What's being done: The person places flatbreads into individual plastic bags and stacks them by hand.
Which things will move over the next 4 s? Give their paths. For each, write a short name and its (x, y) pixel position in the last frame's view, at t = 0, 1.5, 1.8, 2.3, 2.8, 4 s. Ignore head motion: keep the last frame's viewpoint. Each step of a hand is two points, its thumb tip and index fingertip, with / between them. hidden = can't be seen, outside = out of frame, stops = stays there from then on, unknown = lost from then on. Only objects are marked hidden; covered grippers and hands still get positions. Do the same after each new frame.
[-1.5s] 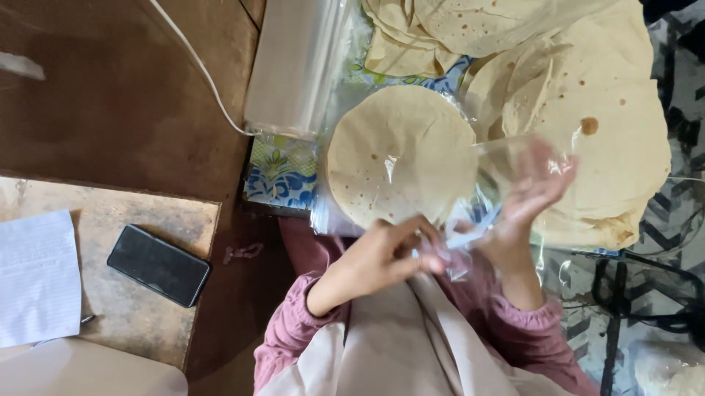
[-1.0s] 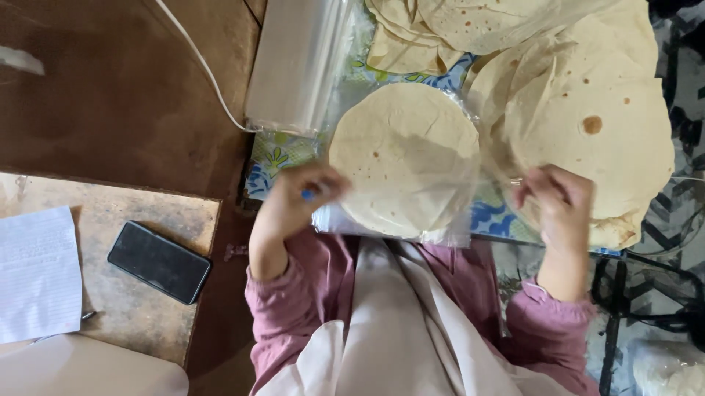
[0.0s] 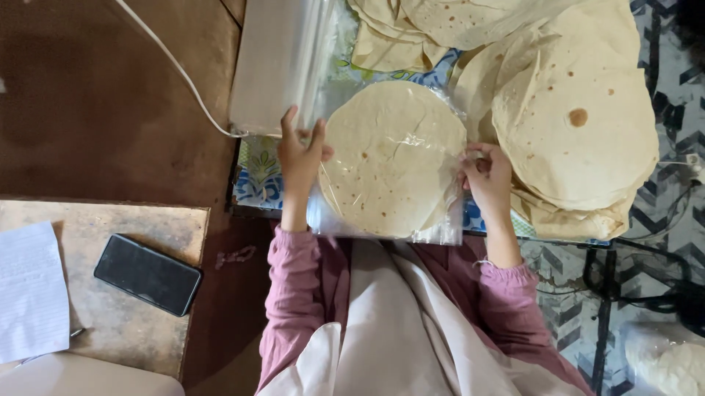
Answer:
round flatbread with one brown spot: (576, 119) (576, 119) (590, 126) (383, 305) (395, 150) (390, 172)
left hand: (322, 124)/(296, 107) (313, 184)/(305, 172) (308, 189)/(299, 176) (372, 253)/(360, 225) (326, 144)/(324, 152) (342, 136)/(323, 112)
right hand: (465, 156)/(470, 153) (493, 145)/(534, 105) (553, 129)/(582, 105) (529, 172)/(493, 155) (458, 145)/(449, 140) (381, 180)/(411, 125)

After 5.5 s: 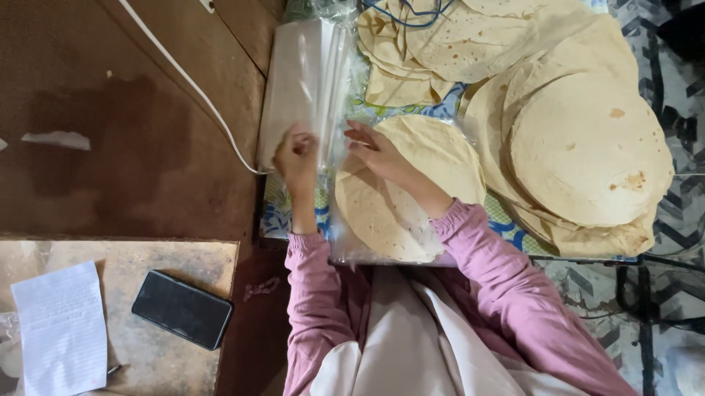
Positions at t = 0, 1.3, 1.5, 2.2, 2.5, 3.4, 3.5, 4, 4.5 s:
clear plastic sheet: (308, 99) (324, 103) (326, 108) (349, 214) (407, 180) (402, 195) (402, 196) (402, 196) (412, 198)
left hand: (318, 141)/(300, 125) (319, 128)/(319, 95) (338, 129)/(341, 103) (277, 132)/(274, 116) (306, 162)/(355, 160) (333, 190)/(325, 180) (331, 195)/(323, 187) (326, 202)/(326, 202) (330, 206)/(321, 198)
right hand: (348, 147)/(349, 121) (365, 103)/(358, 119) (363, 116)/(355, 105) (428, 211)/(412, 209) (473, 188)/(458, 197) (471, 192)/(468, 199) (472, 192)/(470, 203) (475, 195)/(481, 203) (510, 189)/(511, 185)

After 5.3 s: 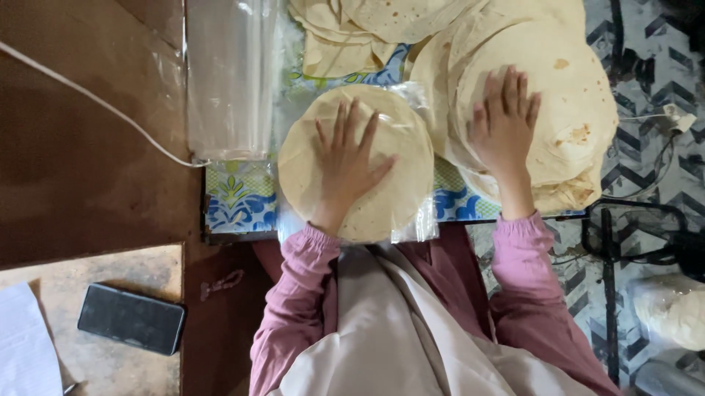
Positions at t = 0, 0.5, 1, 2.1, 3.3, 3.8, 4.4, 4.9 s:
round flatbread with tan patches: (535, 103) (535, 103) (535, 103) (552, 108) (649, 210) (402, 273) (349, 166) (351, 162)
left hand: (396, 157)/(375, 113) (344, 214)/(336, 195) (362, 222)/(358, 204) (361, 229)/(358, 212) (384, 242)/(356, 200) (332, 258)/(331, 251) (301, 178)/(286, 164) (289, 194)/(283, 190)
right hand: (479, 107)/(496, 72) (460, 142)/(497, 96) (462, 142)/(484, 104) (507, 126)/(509, 127) (581, 284)/(550, 277) (526, 195)/(509, 179) (415, 142)/(406, 103) (418, 141)/(425, 108)

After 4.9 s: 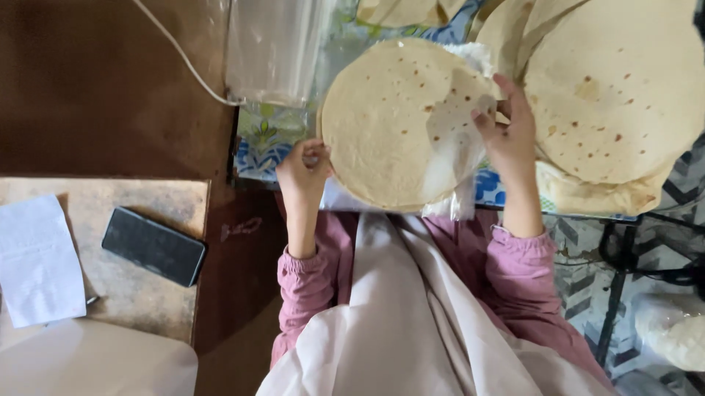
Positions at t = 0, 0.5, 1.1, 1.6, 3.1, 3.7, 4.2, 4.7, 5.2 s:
round flatbread with tan patches: (405, 123) (430, 91) outside stops
round speckled flatbread: (611, 90) (611, 90) (611, 90) (611, 90) (631, 83) (635, 93) (680, 134) (423, 133) (412, 122)
clear plastic sheet: hidden hidden (269, 6) (269, 6) outside (291, 31) stops
left hand: (327, 149)/(321, 144) (338, 157)/(326, 145) (267, 53)/(251, 18) (434, 178)/(408, 171) (308, 12)/outside (420, 153)/(418, 118) (445, 184)/(422, 123) (361, 128)/(361, 126) (345, 94)/(338, 86)
right hand: (476, 113)/(494, 78) (491, 64)/(483, 61) (503, 63)/(509, 25) (386, 213)/(388, 148) (562, 101)/(564, 93) (648, 106)/(648, 92) (688, 194)/(680, 191) (520, 100)/(518, 84) (474, 83)/(481, 73)

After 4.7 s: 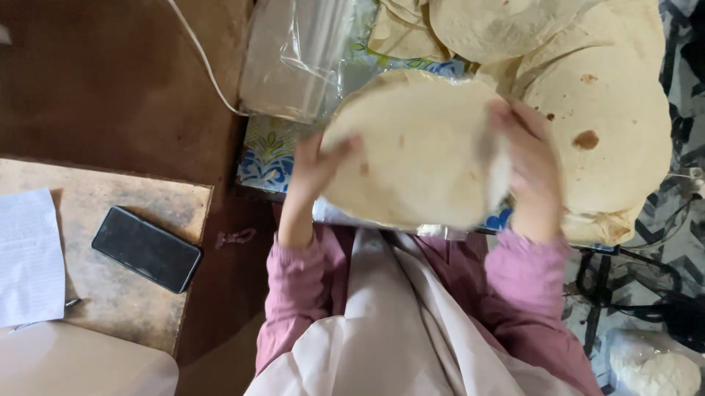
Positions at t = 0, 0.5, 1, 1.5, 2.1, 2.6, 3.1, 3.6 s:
round speckled flatbread: (413, 152) (401, 142) stops
clear plastic sheet: (295, 55) (295, 55) (295, 55) (335, 49) (443, 216) (393, 144) stops
left hand: (355, 143)/(355, 142) (340, 112)/(334, 104) (331, 145)/(304, 112) (338, 96)/(334, 101) (358, 212)/(363, 204) (330, 106)/(326, 115) (317, 148)/(314, 143) (315, 155)/(312, 147)
right hand: (501, 128)/(499, 114) (459, 111)/(465, 104) (460, 150)/(494, 104) (451, 165)/(474, 123) (506, 178)/(507, 162) (467, 111)/(466, 110) (459, 160)/(483, 130) (462, 170)/(464, 154)

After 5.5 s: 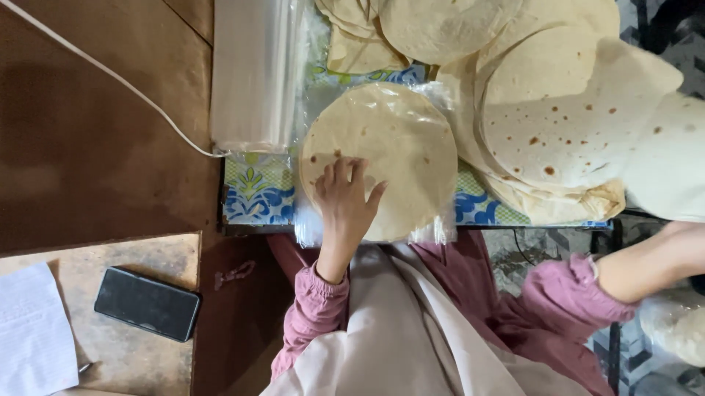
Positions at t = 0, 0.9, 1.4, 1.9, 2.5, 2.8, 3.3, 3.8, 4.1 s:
round flatbread with dark brown spots: (666, 160) (376, 172) (372, 157) stops
clear plastic sheet: (256, 72) (256, 72) (256, 72) (256, 72) (238, 95) (232, 89) (260, 67) (262, 68) (337, 83)
left hand: (386, 189)/(364, 160) (325, 143)/(311, 137) (314, 146)/(293, 128) (319, 169)/(273, 134) (259, 128)/(245, 107) (253, 105)/(223, 91) (301, 101)/(289, 94) (292, 85)/(286, 65) (295, 88)/(283, 58)
right hand: (685, 185)/(676, 166) (424, 138)/(428, 115) (423, 133)/(426, 103) (406, 143)/(416, 105) (385, 164)/(391, 124) (386, 165)/(392, 124) (319, 93)/(319, 78) (316, 70)/(320, 78) (385, 46)/(387, 81)

